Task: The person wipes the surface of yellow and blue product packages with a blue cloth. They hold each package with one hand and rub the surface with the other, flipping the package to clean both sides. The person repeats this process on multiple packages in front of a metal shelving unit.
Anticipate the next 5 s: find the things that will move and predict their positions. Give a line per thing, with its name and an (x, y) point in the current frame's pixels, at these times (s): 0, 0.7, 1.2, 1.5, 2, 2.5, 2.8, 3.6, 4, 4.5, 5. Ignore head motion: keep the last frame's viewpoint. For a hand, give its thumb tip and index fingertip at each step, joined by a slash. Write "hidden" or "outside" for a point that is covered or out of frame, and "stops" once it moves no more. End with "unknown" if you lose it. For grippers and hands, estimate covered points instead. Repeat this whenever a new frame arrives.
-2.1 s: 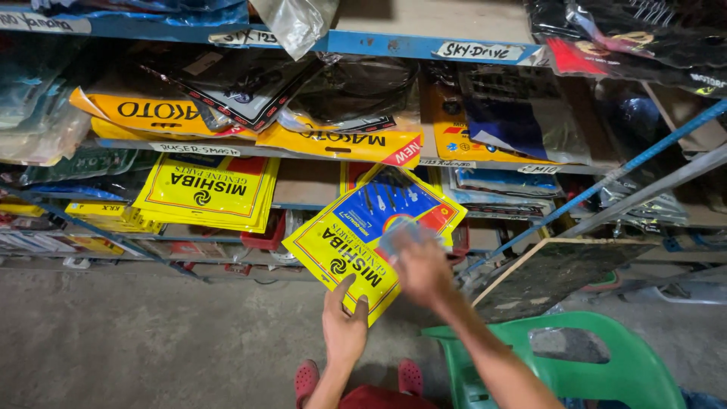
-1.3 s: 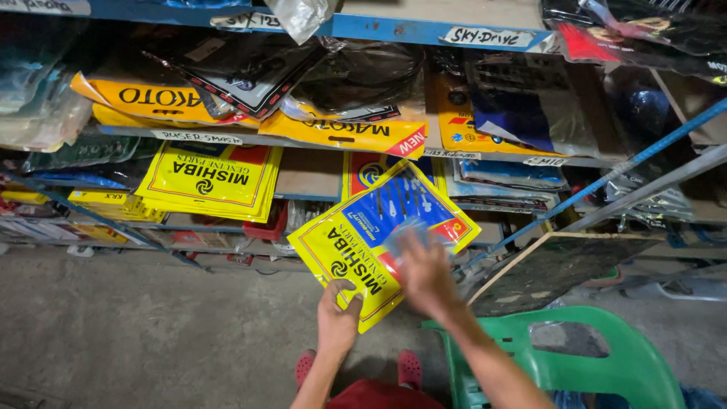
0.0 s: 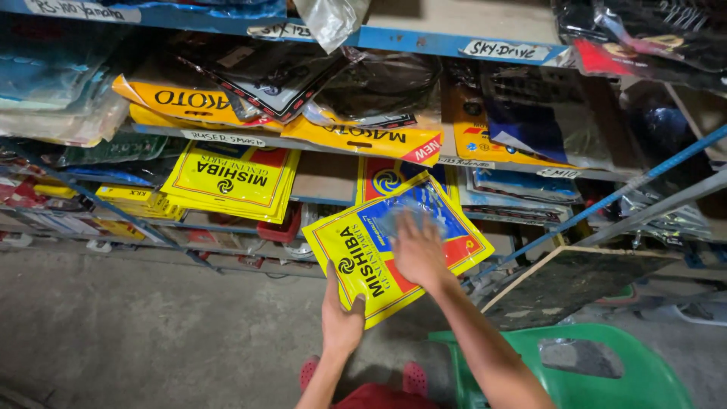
blue cloth: (407, 223) (359, 245) (354, 236) (342, 241) (412, 216) (429, 207) (435, 208) (345, 233) (428, 211) (453, 238) (435, 221)
left hand: (357, 303)/(330, 266) (365, 304)/(335, 263) (364, 305)/(342, 268) (359, 307)/(352, 281) (358, 311)/(368, 299) (354, 310)/(350, 292) (351, 304)/(322, 272) (356, 306)/(336, 269) stops
right hand: (391, 236)/(400, 210) (347, 268)/(350, 239) (342, 261)/(339, 234) (331, 263)/(326, 243) (392, 232)/(398, 204) (416, 213)/(427, 193) (424, 216)/(432, 194) (340, 255)/(331, 234) (415, 215)/(423, 194) (443, 243)/(456, 229) (423, 225)/(436, 210)

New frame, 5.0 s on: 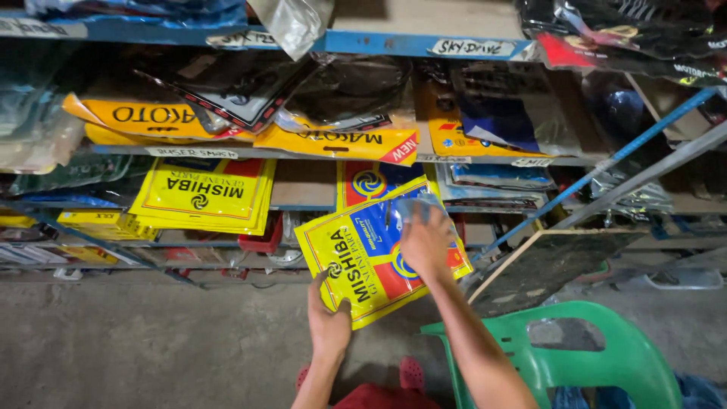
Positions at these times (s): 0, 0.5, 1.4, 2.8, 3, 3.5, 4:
yellow and blue Mishiba cable package: (383, 250) (388, 248) (382, 245) (379, 246) (383, 245) (390, 222) (404, 258)
blue cloth: (416, 216) (353, 217) (428, 244) (416, 231) (378, 270) (461, 267) (442, 316)
left hand: (343, 307)/(327, 273) (348, 301)/(320, 267) (345, 299)/(325, 266) (342, 303)/(322, 271) (341, 302)/(320, 268) (313, 287)/(301, 261) (362, 328)/(367, 322)
right hand: (404, 221)/(415, 204) (346, 241)/(338, 215) (418, 257)/(417, 233) (404, 250)/(406, 222) (400, 296)/(363, 271) (439, 265)/(442, 241) (447, 279)/(432, 267)

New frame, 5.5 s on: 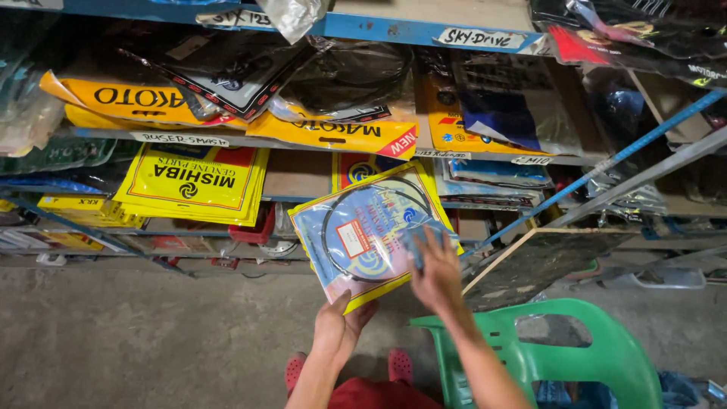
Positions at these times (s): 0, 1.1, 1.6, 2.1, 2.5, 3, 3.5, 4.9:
yellow and blue Mishiba cable package: (373, 235) (378, 233) (375, 225) (378, 224) (364, 229) (357, 228) (365, 232) (363, 234)
blue cloth: (426, 242) (371, 259) (391, 248) (392, 233) (379, 270) (397, 251) (406, 247) (404, 243)
left hand: (347, 294)/(359, 285) (346, 294)/(361, 287) (366, 289)/(359, 258) (369, 268)/(380, 264) (363, 275)/(375, 267) (354, 273)/(357, 262) (347, 283)/(362, 274) (350, 286)/(360, 277)
right hand: (407, 255)/(411, 232) (356, 279)/(352, 257) (379, 264)/(377, 238) (376, 250)/(376, 223) (370, 289)/(361, 263) (382, 270)/(375, 240) (391, 268)/(388, 238) (392, 259)/(386, 232)

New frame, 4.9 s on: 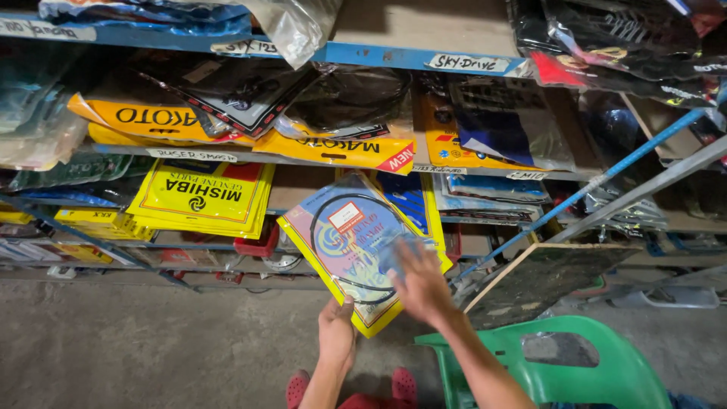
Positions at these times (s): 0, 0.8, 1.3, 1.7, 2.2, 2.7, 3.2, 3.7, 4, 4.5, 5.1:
yellow and blue Mishiba cable package: (362, 248) (365, 240) (363, 241) (364, 249) (377, 260) (382, 259) (381, 258) (374, 241) (371, 245) (359, 251) (360, 255)
blue cloth: (402, 257) (375, 299) (372, 304) (405, 265) (408, 254) (401, 254) (389, 252) (374, 272) (368, 286) (367, 293) (368, 278)
left hand: (348, 298)/(359, 290) (364, 310)/(363, 288) (365, 311)/(364, 290) (368, 309)/(367, 288) (371, 320)/(372, 296) (367, 317)/(373, 293) (361, 315)/(367, 294) (334, 296)/(349, 274) (342, 290)/(345, 278) (346, 305)/(350, 286) (344, 301)/(352, 289)
right hand: (390, 273)/(385, 246) (364, 324)/(369, 293) (362, 330)/(365, 299) (397, 277)/(405, 258) (394, 268)/(403, 244) (384, 271)/(389, 243) (381, 268)/(383, 243) (369, 290)/(368, 261) (365, 296)/(364, 270) (355, 307)/(344, 284) (362, 290)/(355, 278)

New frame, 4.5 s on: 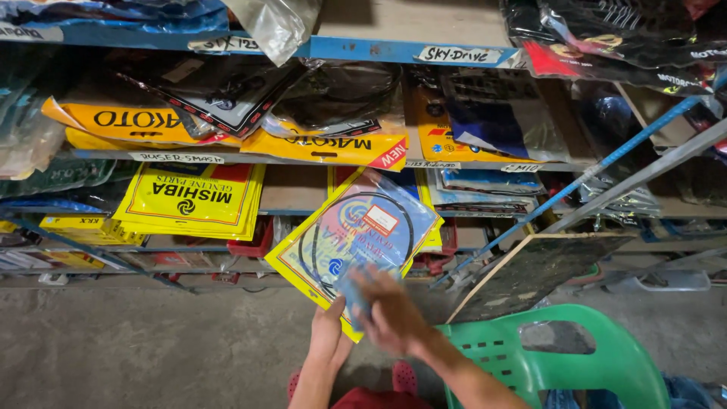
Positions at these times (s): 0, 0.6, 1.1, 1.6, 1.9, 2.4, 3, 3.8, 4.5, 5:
yellow and blue Mishiba cable package: (354, 247) (355, 251) (354, 258) (347, 271) (344, 275) (345, 282) (346, 282) (352, 272) (351, 277) (350, 283)
blue cloth: (362, 291) (363, 275) (393, 251) (376, 273) (386, 262) (376, 235) (337, 238) (346, 310) (384, 290) (371, 302)
left hand: (343, 301)/(346, 282) (340, 298)/(348, 285) (337, 307)/(342, 295) (326, 320)/(331, 308) (322, 327)/(330, 315) (322, 331)/(331, 319) (322, 331)/(332, 319) (323, 322)/(332, 312) (321, 326)/(325, 311) (322, 331)/(330, 322)
right hand: (350, 305)/(339, 281) (357, 287)/(350, 275) (390, 254)/(394, 224) (380, 277)/(380, 249) (389, 262)/(394, 235) (372, 236)/(386, 217) (327, 247)/(332, 221) (343, 320)/(332, 292) (378, 293)/(382, 268) (375, 319)/(355, 297)

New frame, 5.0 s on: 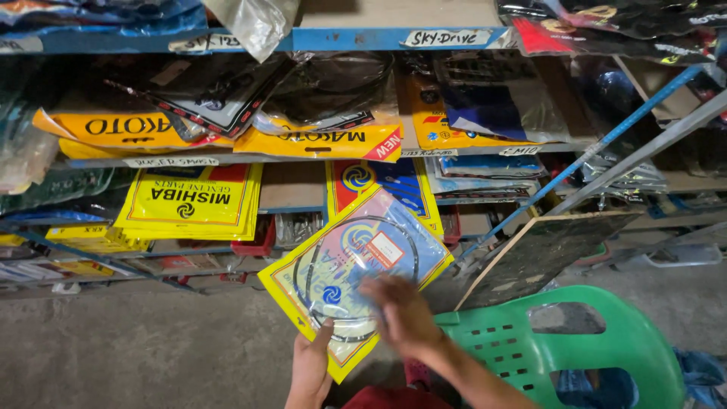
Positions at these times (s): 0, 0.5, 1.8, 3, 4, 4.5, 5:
yellow and blue Mishiba cable package: (354, 277) (358, 266) (356, 250) (352, 267) (389, 286) (374, 252) (369, 250)
blue cloth: (376, 295) (362, 298) (410, 237) (411, 260) (449, 323) (420, 312) (454, 289)
left hand: (328, 326)/(336, 316) (336, 312)/(341, 298) (337, 295)/(347, 284) (346, 321)/(352, 307) (313, 336)/(313, 310) (322, 296)/(275, 290) (348, 297)/(352, 286)
right hand: (380, 312)/(359, 291) (356, 321)/(348, 295) (406, 249)/(403, 224) (407, 260)/(408, 241) (456, 283)/(437, 279) (414, 271)/(405, 269) (465, 277)/(452, 272)

